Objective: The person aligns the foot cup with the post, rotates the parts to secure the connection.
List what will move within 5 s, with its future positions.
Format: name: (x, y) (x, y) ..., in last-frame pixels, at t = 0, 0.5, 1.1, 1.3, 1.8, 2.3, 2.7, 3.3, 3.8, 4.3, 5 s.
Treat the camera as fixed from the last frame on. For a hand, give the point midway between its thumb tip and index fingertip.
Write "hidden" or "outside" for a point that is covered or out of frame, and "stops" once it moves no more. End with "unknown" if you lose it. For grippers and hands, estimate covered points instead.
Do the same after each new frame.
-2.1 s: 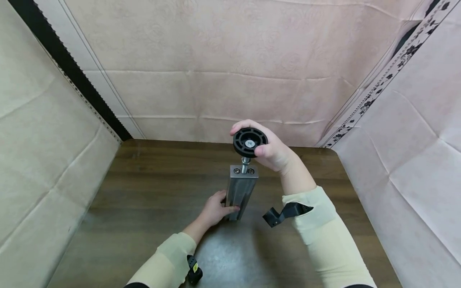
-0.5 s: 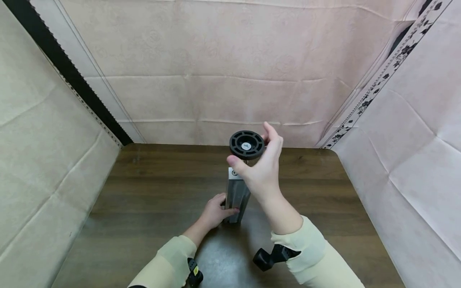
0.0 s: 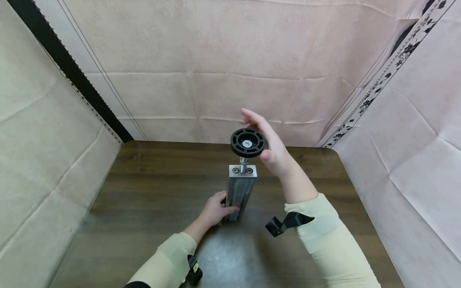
right hand: (250, 129) (241, 142) (240, 146) (239, 146) (237, 144) (235, 141) (247, 138) (240, 138) (239, 144) (238, 143) (241, 139)

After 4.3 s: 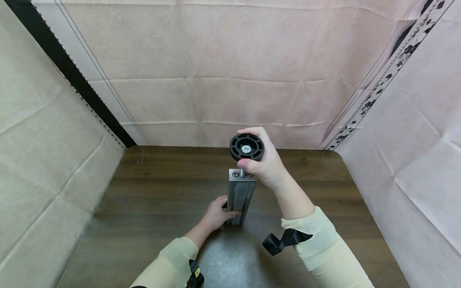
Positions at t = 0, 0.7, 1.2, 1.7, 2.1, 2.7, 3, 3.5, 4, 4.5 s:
right hand: (237, 146) (240, 141) (245, 141) (251, 132) (245, 141) (240, 147) (240, 148) (239, 147) (239, 146) (248, 144)

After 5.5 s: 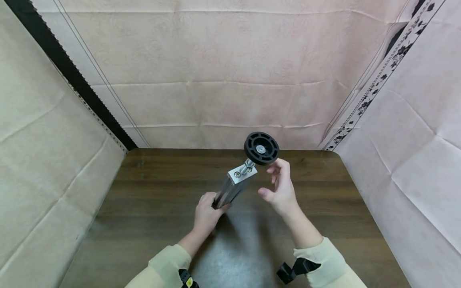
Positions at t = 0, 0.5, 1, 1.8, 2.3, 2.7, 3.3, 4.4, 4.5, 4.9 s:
black foot cup with threaded stem: (261, 150) (260, 156) (272, 164) (276, 146) (281, 141) (275, 150) (283, 150) (299, 171) (300, 172) (297, 178)
silver aluminum post: (230, 190) (223, 190) (227, 192) (233, 192) (234, 192) (232, 198) (232, 197) (230, 201) (229, 201) (226, 204)
right hand: (263, 174) (243, 182) (232, 182) (243, 173) (245, 172) (241, 179) (244, 180) (251, 190) (252, 191) (251, 194)

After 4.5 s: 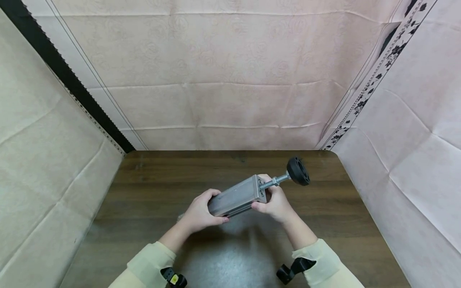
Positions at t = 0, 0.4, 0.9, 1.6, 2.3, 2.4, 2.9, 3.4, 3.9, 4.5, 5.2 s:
black foot cup with threaded stem: (297, 172) (294, 178) (291, 189) (278, 191) (280, 199) stops
silver aluminum post: (227, 202) (224, 205) (218, 210) (205, 214) (203, 217) (202, 217) (202, 216) stops
left hand: (224, 207) (222, 209) (219, 213) (210, 215) (210, 217) (210, 217) stops
right hand: (249, 191) (249, 194) (250, 201) (283, 197) (278, 198) (278, 199) (278, 200) stops

